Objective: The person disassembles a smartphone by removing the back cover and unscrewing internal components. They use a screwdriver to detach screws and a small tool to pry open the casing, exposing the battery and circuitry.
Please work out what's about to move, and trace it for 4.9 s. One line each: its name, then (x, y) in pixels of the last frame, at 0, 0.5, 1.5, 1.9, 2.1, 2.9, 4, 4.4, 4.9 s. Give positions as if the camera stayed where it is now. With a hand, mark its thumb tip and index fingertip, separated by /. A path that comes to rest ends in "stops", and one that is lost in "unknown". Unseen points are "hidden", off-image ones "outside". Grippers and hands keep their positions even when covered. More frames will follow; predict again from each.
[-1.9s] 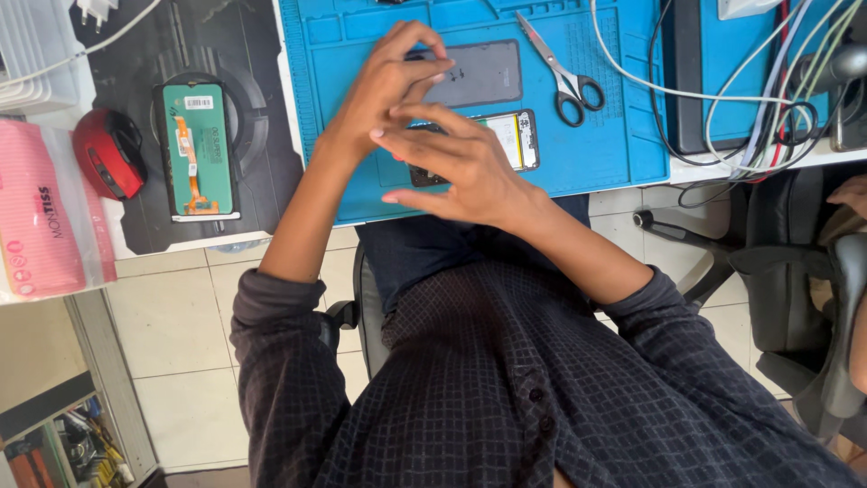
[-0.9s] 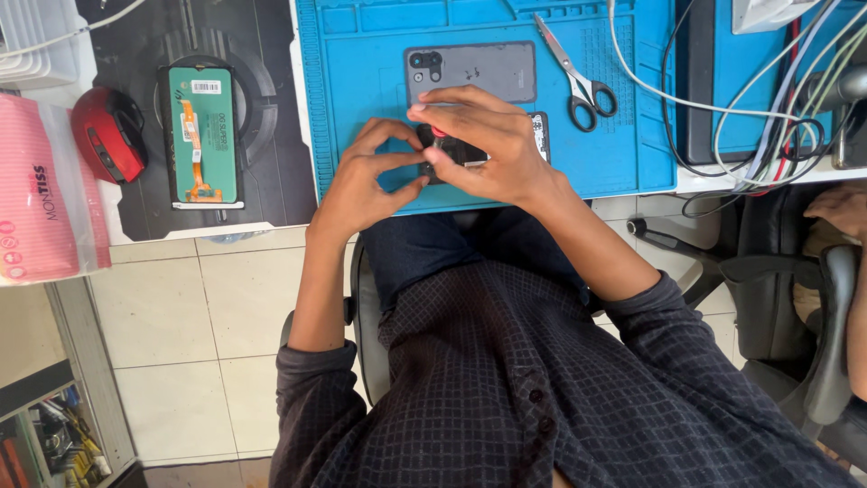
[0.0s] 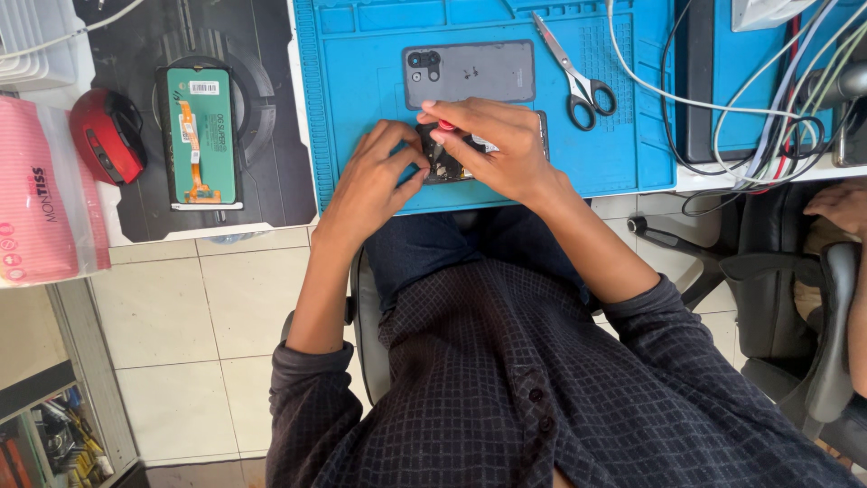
small red-capped precision screwdriver: (442, 134) (430, 139) (431, 155) (441, 143) (443, 141) (435, 136) (524, 53) (579, 44) (601, 42)
left hand: (425, 176)/(420, 165) (420, 143)/(414, 135) (474, 68)/(471, 64) (430, 97)/(434, 83) (418, 132)/(423, 117) (426, 169)/(430, 151) (432, 99)/(428, 90) (467, 69)/(464, 62) (472, 62)/(476, 50)
right hand: (437, 134)/(426, 102) (429, 145)/(427, 119) (418, 164)/(416, 130) (448, 139)/(425, 114) (446, 138)/(425, 106) (431, 133)/(414, 100) (514, 55)/outside (578, 33)/outside (599, 32)/outside

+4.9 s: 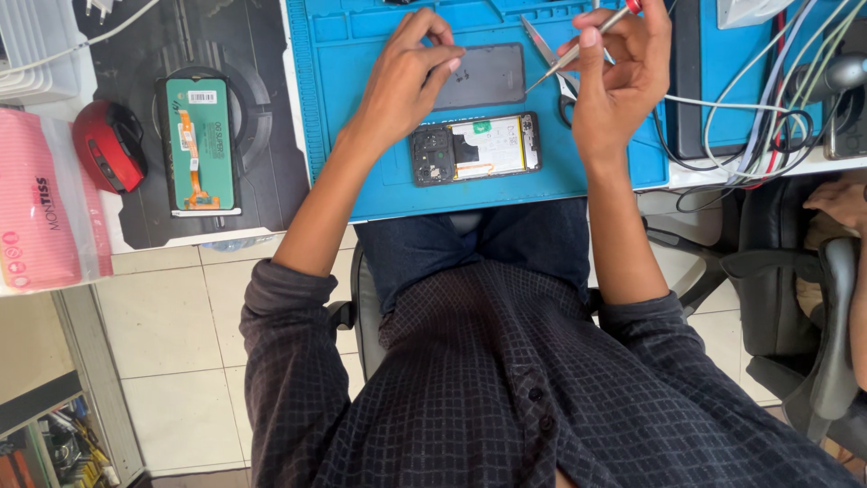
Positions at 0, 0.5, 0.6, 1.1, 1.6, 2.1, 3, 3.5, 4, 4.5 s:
small red-capped precision screwdriver: (585, 45) (562, 77) (566, 76) (557, 84) (555, 84) (558, 80) (568, 79) (561, 86) stops
left hand: (459, 67)/(463, 56) (508, 143)/(523, 83) (513, 147)/(533, 87) (514, 148)/(535, 88) (519, 147)/(533, 95) (525, 141)/(538, 93) (516, 120)/(535, 102) (519, 122)/(534, 107) stops
right hand: (583, 35)/outside (555, 70)/(579, 33) (558, 70)/(583, 31) (535, 92)/(566, 50) (544, 89)/(554, 46) (565, 75)/(561, 43) (568, 61)/(584, 26) (563, 63)/(575, 31) (563, 71)/(558, 44) (564, 71)/(565, 44)

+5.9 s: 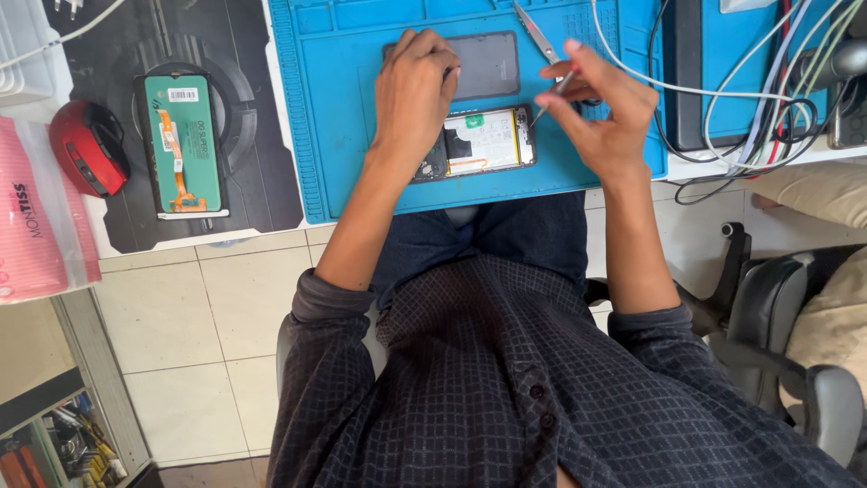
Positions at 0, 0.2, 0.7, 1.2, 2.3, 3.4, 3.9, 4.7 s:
small red-capped precision screwdriver: (555, 91) (549, 103) (550, 95) (551, 92) (555, 90) (559, 101) (549, 120) (554, 118)
left hand: (454, 75)/(454, 69) (445, 76)/(453, 66) (479, 102)/(487, 89) (525, 135)/(531, 120) (523, 133)/(529, 121) (450, 75)/(452, 67) (442, 71)/(452, 60) (500, 127)/(507, 105)
right hand: (535, 95)/(568, 40) (530, 104)/(553, 68) (541, 87)/(547, 50) (564, 77)/(553, 51) (548, 87)/(563, 42) (550, 96)/(573, 47) (527, 135)/(547, 97) (573, 103)/(556, 82)

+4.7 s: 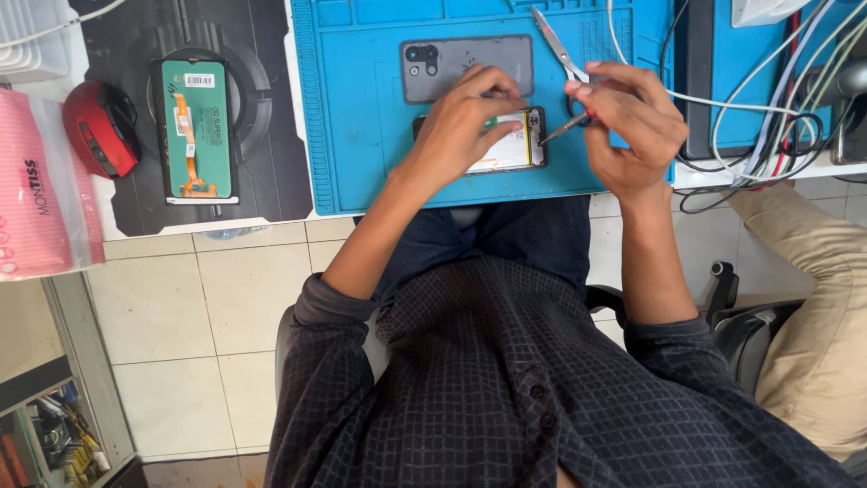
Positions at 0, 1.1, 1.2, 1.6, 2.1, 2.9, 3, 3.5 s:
small red-capped precision screwdriver: (574, 121) (576, 118) (577, 117) (603, 114) (580, 120) (586, 126) (584, 130) (572, 150)
left hand: (518, 128)/(525, 106) (537, 156)/(540, 143) (539, 155)/(540, 143) (535, 141)/(535, 135) (538, 145)/(537, 138) (510, 103)/(505, 98) (492, 84)/(489, 80) (467, 74)/(474, 63)
right hand: (594, 108)/(580, 85) (567, 112)/(591, 72) (573, 110)/(598, 71) (598, 106)/(630, 71) (577, 108)/(604, 70) (581, 118)/(608, 77) (579, 119)/(604, 79) (549, 160)/(573, 127)

